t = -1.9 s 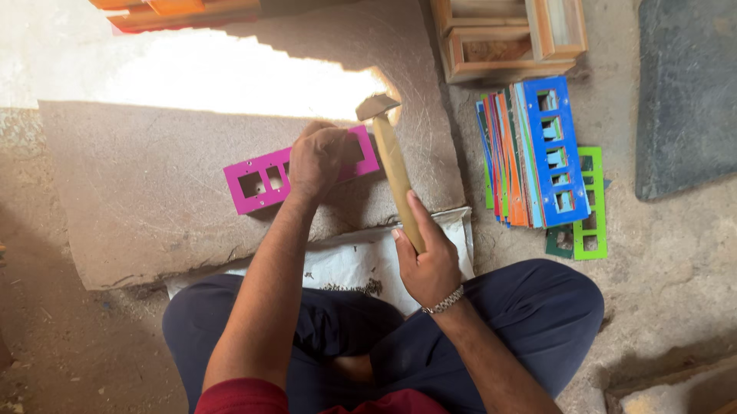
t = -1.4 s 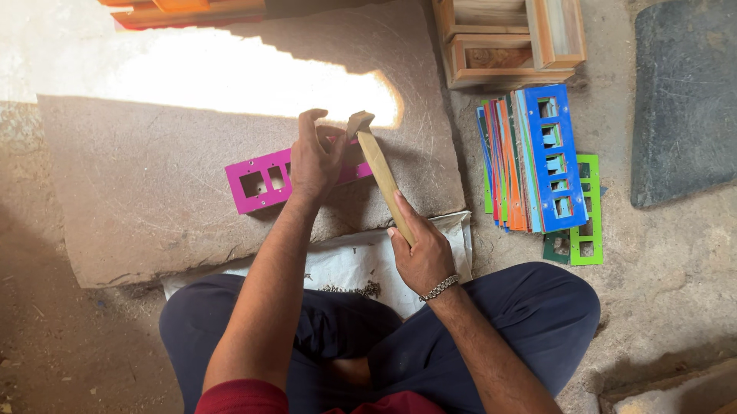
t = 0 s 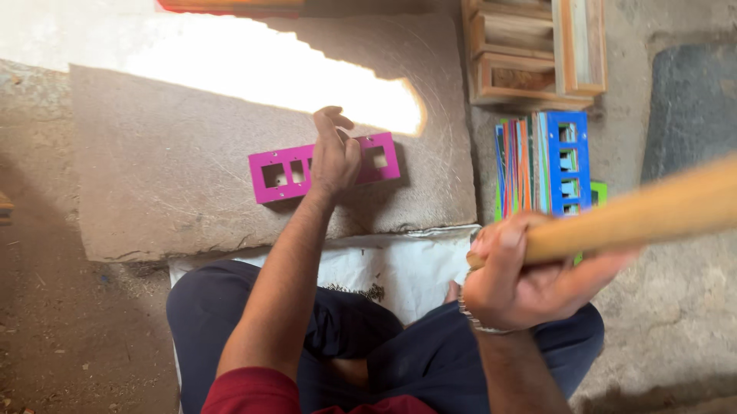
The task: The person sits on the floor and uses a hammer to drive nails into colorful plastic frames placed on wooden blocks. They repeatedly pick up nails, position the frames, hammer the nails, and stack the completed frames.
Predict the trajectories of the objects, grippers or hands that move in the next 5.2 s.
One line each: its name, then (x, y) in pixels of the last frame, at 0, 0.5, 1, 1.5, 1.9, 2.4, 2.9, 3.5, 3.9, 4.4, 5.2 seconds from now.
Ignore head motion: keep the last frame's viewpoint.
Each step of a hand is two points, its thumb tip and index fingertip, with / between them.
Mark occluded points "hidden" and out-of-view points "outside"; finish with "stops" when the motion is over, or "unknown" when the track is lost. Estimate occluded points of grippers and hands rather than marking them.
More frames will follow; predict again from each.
wooden-handled hammer: (645, 213) (433, 161) (399, 180) (424, 228) (417, 226) (421, 222) (433, 226) (446, 232) (436, 226) (362, 203) (344, 178)
left hand: (346, 142)/(337, 109) (350, 139)/(339, 116) (347, 142)/(339, 122) (393, 173)/(388, 162) (323, 265)/(307, 248) (362, 280)/(355, 276) (359, 237)/(358, 235) (286, 150)/(287, 149) (302, 152)/(301, 150) (306, 152)/(304, 150) (298, 151)/(278, 139)
right hand: (484, 229)/(488, 230) (413, 223)/(435, 193) (398, 234)/(412, 196) (417, 245)/(423, 224) (407, 242)/(410, 226) (408, 240)/(413, 225) (424, 248)/(426, 231) (441, 253)/(440, 234) (421, 277)/(447, 231) (375, 257)/(379, 214) (361, 234)/(363, 191)

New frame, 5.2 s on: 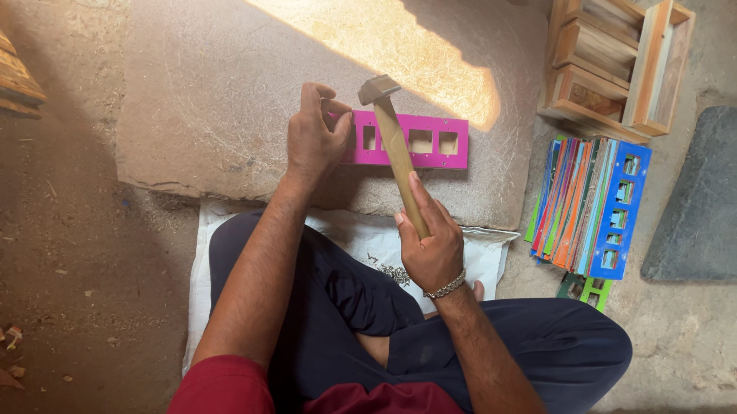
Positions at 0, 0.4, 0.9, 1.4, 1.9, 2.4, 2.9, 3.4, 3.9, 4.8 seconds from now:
wooden-handled hammer: (397, 153) (401, 151) (657, 209) (487, 115) (444, 195) (444, 210) (434, 196) (430, 193) (416, 187) hidden
left hand: (344, 113)/(329, 94) (343, 112)/(326, 94) (323, 118)/(316, 96) (328, 115)/(319, 94) (327, 115)/(317, 96) (370, 169)/(370, 112) outside unknown
right hand: (400, 214)/(414, 172) (403, 216)/(419, 174) (552, 219)/(686, 213) (435, 209)/(474, 185) (427, 241)/(454, 206) (427, 226)/(454, 204) (412, 217)/(439, 200) (401, 211)/(435, 187) (390, 209)/(417, 191) unknown

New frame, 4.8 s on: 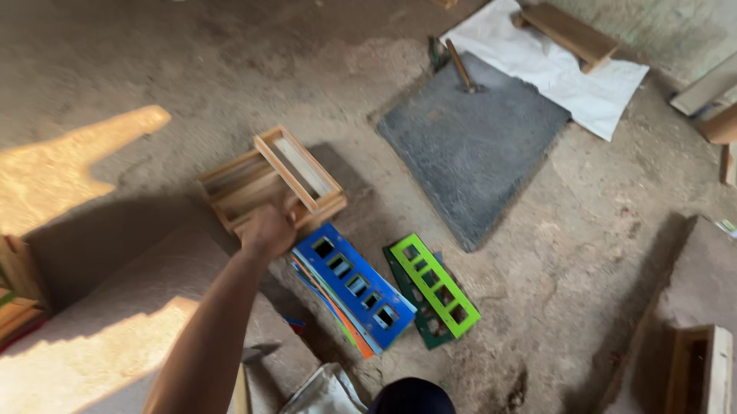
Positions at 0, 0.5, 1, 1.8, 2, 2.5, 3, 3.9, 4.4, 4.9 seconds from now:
open wooden box: (299, 167) (297, 164) (213, 254) outside outside outside outside (198, 389) (151, 405) (161, 399)
blue plastic frame: (355, 285) (355, 285) (355, 285) (355, 285) (355, 285) (355, 285) (355, 285) (355, 285) (355, 285) (377, 259)
left hand: (291, 211)/(288, 193) (320, 214)/(313, 203) (199, 320)/(200, 307) outside outside outside outside outside outside outside

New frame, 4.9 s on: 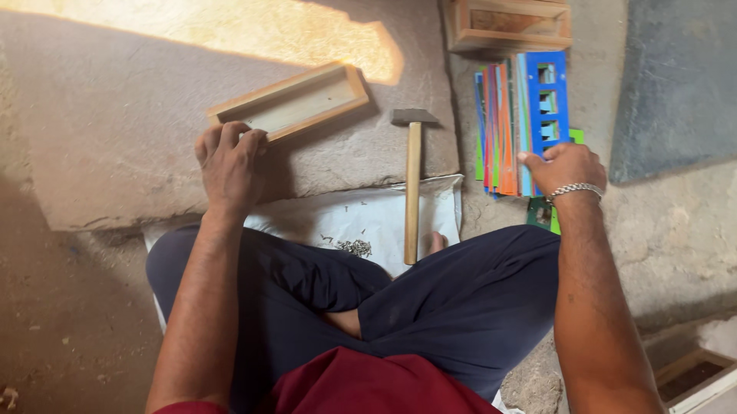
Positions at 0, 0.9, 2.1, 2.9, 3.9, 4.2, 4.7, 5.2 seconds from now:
open wooden box: (289, 103) (291, 117) (292, 121) (290, 114) (280, 112) stops
blue plastic frame: (548, 115) (302, 110) (282, 111) (285, 107) (280, 104) stops
left hand: (258, 147)/(262, 137) (207, 114)/(209, 107) (246, 167)/(214, 78) (247, 149)/(205, 109) (342, 231)/(334, 228) (351, 228)/(351, 220) (337, 171)/(334, 168) (307, 79)/(312, 76)
right hand: (520, 160)/(547, 157) (356, 152)/(360, 131) (371, 146)/(344, 73) (356, 146)/(372, 64) (387, 207)/(430, 163) (378, 214)/(417, 190) (370, 208)/(387, 195) (360, 215)/(376, 203)

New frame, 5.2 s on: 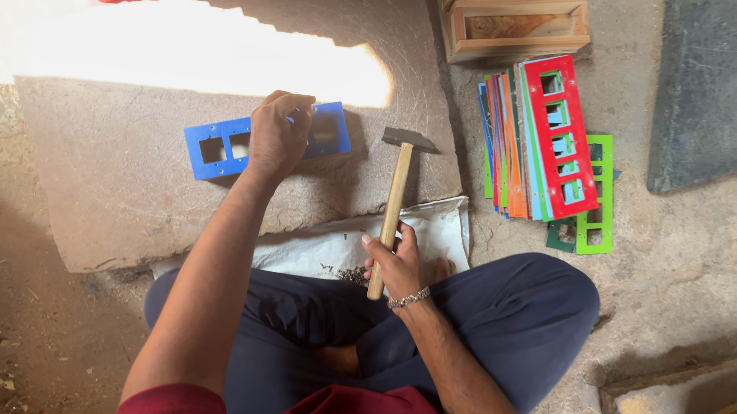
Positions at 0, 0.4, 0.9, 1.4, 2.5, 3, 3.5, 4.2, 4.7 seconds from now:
wooden-handled hammer: (395, 204) (391, 198) (396, 197) (348, 147) (347, 139) (366, 60) (328, 101) (344, 147) (414, 208)
left hand: (305, 106)/(310, 103) (317, 114)/(317, 115) (328, 120)/(329, 117) (329, 115)/(330, 119) (327, 116)/(306, 79) (310, 119)/(291, 72) (311, 119)/(300, 82) (312, 117)/(299, 81) (259, 165)/(216, 90)
right hand: (365, 238)/(384, 224) (376, 239)/(382, 229) (399, 236)/(420, 200) (380, 212)/(395, 168) (382, 206)/(390, 160) (418, 182)/(452, 138) (389, 189)/(401, 150) (384, 205)/(392, 161) (415, 224)/(437, 193)

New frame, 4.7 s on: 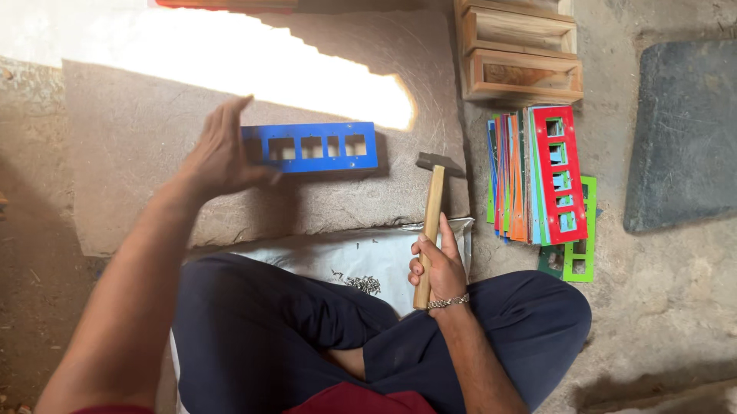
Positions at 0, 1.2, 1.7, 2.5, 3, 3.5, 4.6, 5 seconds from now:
wooden-handled hammer: (432, 221) (422, 209) (428, 210) (433, 213) (433, 213) (433, 216) (344, 184) (330, 166)
left hand: (276, 169)/(248, 94) (361, 284)/(362, 271) (372, 281)/(363, 272) (297, 193)/(296, 179) (287, 185)/(288, 180) (257, 128)/(259, 127) (285, 134)/(284, 138) (285, 133)/(286, 134)
right hand: (420, 239)/(440, 213) (415, 225)/(429, 199) (419, 225)/(433, 200) (424, 229)/(438, 202) (423, 229)/(438, 202) (424, 234)/(438, 205) (358, 236)/(362, 194) (347, 218)/(345, 173)

